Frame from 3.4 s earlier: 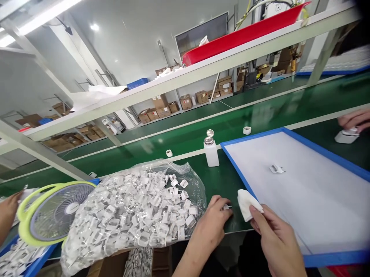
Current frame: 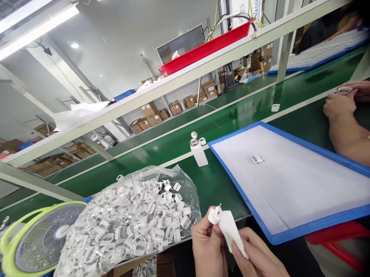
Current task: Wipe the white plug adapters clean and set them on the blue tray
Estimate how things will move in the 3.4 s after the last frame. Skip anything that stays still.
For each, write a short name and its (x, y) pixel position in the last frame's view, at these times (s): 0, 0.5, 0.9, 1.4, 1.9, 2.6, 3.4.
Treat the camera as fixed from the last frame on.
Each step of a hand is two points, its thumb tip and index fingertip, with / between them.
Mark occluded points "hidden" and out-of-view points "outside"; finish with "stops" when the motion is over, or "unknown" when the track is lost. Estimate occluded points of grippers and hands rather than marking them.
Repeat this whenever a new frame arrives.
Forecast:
white wiping cloth: hidden hidden hidden (233, 207) (220, 198) (222, 197) (212, 218)
white plug adapter: (214, 215) (223, 223) (226, 221) (209, 202) (215, 205) (216, 203) (208, 219)
left hand: (224, 221)/(227, 219) (230, 230)/(232, 224) (235, 234)/(229, 231) (215, 203)/(214, 204) (216, 212)/(211, 195) (218, 210)/(217, 202) (212, 229)/(216, 229)

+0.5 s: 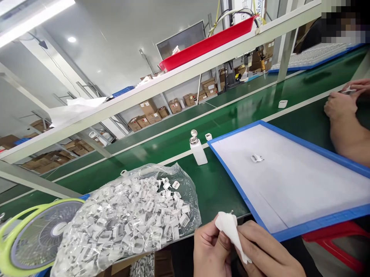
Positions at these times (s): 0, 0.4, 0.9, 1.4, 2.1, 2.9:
white wiping cloth: hidden hidden (232, 206) (219, 196) (221, 195) (211, 217)
white plug adapter: (223, 222) (225, 220) (208, 200) (214, 204) (215, 201) (207, 218)
left hand: (229, 230)/(232, 223) (234, 233)/(228, 230) (214, 201)/(213, 202) (214, 210)/(209, 193) (217, 208)/(216, 201) (211, 228)/(215, 228)

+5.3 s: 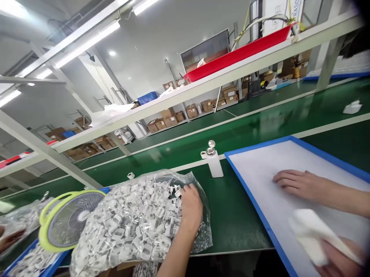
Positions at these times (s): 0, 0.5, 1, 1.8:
white wiping cloth: hidden (210, 147) (209, 148) (237, 219)
left hand: (193, 194)/(195, 188) (193, 195)/(196, 189) (223, 229)/(239, 225) (224, 224)/(236, 219)

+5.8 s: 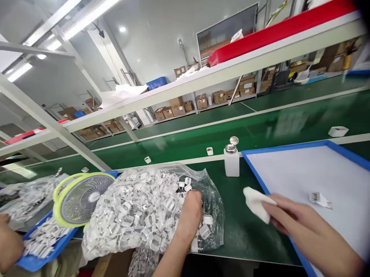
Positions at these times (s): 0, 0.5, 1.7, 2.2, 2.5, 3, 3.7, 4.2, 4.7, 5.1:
white wiping cloth: (258, 203) (231, 145) (233, 142) (248, 149) (261, 157) (268, 160) (258, 154) (267, 179) (279, 220) (245, 218)
white plug adapter: hidden hidden (245, 210) (245, 210) (245, 210) (245, 210) (245, 210) (245, 210) (248, 218) (241, 223)
left hand: (195, 201)/(203, 204) (245, 211)/(247, 208) (225, 172)/(236, 149) (242, 167)/(226, 152) (236, 168)/(236, 151) (234, 164)/(244, 146) (238, 167)/(237, 151) (238, 167)/(225, 154) (236, 224)/(254, 213) (235, 226)/(248, 220)
right hand: (263, 207)/(262, 215) (237, 146)/(230, 148) (233, 145)/(233, 141) (245, 147)/(246, 145) (261, 151)/(258, 151) (270, 158)/(263, 156) (256, 151)/(253, 150) (276, 177)/(267, 175) (285, 222)/(273, 216) (254, 229)/(240, 209)

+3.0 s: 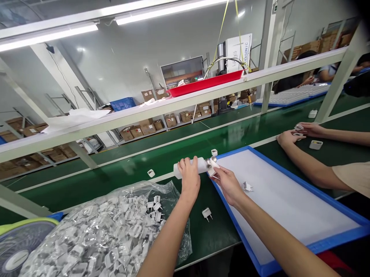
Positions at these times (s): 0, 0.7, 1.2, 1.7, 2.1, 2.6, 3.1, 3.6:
white wiping cloth: (213, 167) (207, 164) (213, 181) (224, 211) (205, 220) (211, 224) (214, 228) (210, 224)
white plug adapter: (206, 213) (206, 213) (206, 213) (210, 220) (205, 227) (206, 227) (207, 227) (207, 230)
left hand: (192, 174)/(197, 159) (197, 177)/(195, 163) (198, 177)/(188, 167) (201, 230)/(212, 214) (200, 231)/(208, 222) (199, 232)/(208, 223) (198, 232)/(208, 223) (199, 237)/(209, 226)
right hand: (213, 165)/(210, 164) (205, 161)/(204, 160) (218, 178)/(213, 178) (226, 211)/(221, 210) (211, 226)/(200, 213) (216, 232)/(206, 220) (223, 245)/(213, 225) (213, 227)/(203, 225)

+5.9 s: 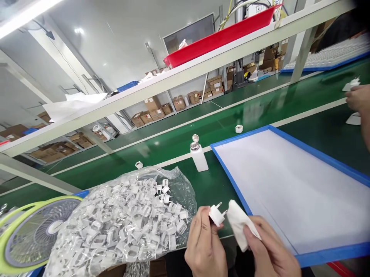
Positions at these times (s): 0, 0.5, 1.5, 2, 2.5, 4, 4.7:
white wiping cloth: hidden (256, 193) (229, 206) (223, 186) (246, 179) hidden (223, 197)
white plug adapter: (216, 215) (231, 192) (219, 189) (216, 187) (216, 188) (245, 161) hidden
left hand: (206, 224)/(211, 208) (217, 199)/(227, 186) (208, 196)/(216, 183) (224, 189)/(218, 182) (213, 189)/(222, 189) (171, 214)/(182, 214) (213, 216)/(218, 203)

